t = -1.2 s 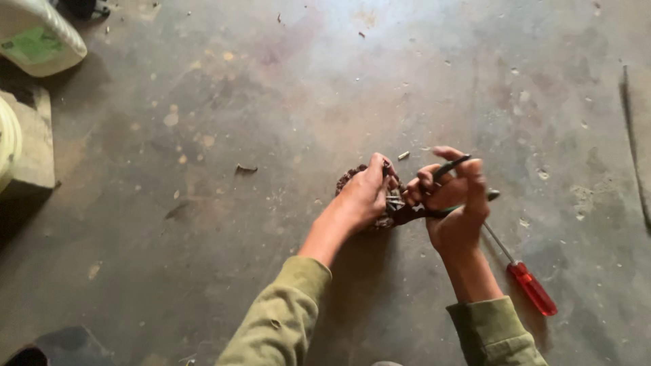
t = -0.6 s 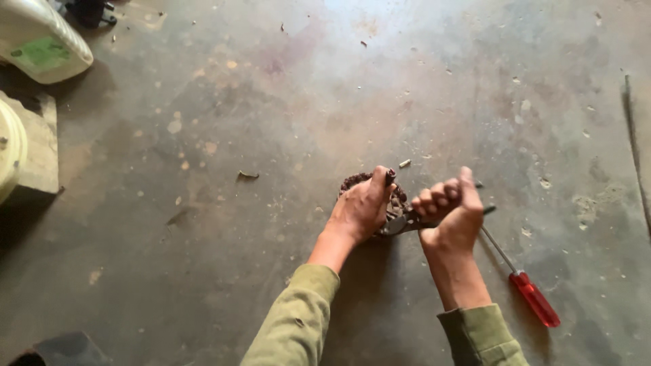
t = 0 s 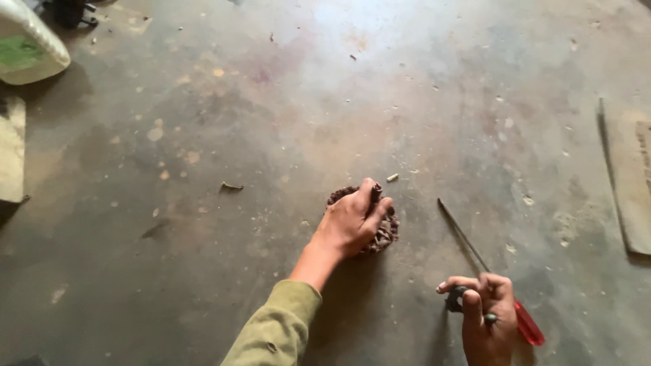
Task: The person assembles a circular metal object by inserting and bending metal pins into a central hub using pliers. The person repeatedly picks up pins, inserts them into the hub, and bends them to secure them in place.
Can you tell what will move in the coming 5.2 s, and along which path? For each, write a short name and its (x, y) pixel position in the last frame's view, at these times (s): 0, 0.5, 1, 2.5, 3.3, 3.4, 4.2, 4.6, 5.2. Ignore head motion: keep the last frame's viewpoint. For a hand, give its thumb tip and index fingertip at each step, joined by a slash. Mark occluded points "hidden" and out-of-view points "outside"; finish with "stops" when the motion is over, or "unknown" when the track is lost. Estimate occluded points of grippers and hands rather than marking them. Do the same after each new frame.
green-handled cutting pliers: (466, 303) (462, 286) (415, 241) (399, 243) (457, 242) (454, 239) (430, 228) (422, 223) (412, 229)
round metal motor stator with central shaft: (363, 220) (361, 218) (362, 220) (362, 219) (386, 224) (386, 224) (374, 222) stops
left hand: (382, 200)/(370, 191) (373, 199)/(373, 189) (376, 203)/(383, 192) (378, 205)/(379, 191) (393, 208)/(395, 180) (393, 208)/(395, 180) (384, 202)/(377, 183) (387, 202)/(382, 183) (389, 205)/(387, 184)
right hand: (473, 286)/(467, 280) (476, 301)/(453, 250) (442, 271)/(419, 196) (432, 233)/(402, 235) (538, 236)/(494, 223) (511, 241)/(489, 208) (482, 264)/(441, 186) (466, 223)/(441, 175) (444, 252)/(423, 175)

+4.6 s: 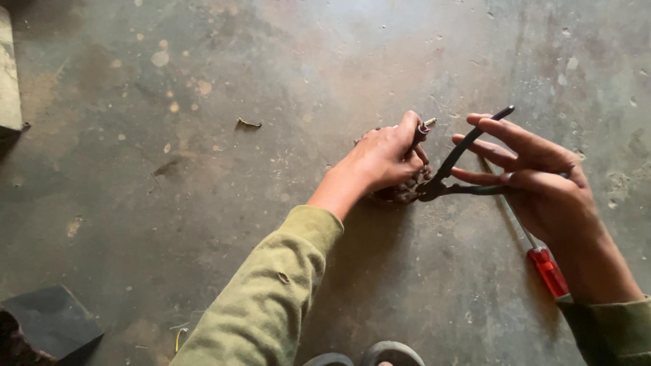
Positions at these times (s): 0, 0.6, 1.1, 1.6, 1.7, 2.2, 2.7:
green-handled cutting pliers: (455, 175) (446, 181) (457, 192) (458, 208) (459, 221) (449, 204) (437, 195)
round metal motor stator with central shaft: (396, 170) (393, 169) (390, 169) (397, 171) (400, 178) (397, 184) (392, 183)
left hand: (414, 152)/(411, 130) (416, 155)/(415, 132) (407, 152)/(404, 132) (416, 142)/(423, 133) (416, 147)/(424, 139) (411, 158)/(423, 159) (408, 158)/(417, 159)
right hand: (507, 177)/(485, 122) (479, 207)/(466, 121) (531, 172)/(520, 156) (536, 183)/(499, 200) (540, 204)/(500, 229) (529, 176)/(484, 209) (469, 207)/(447, 155)

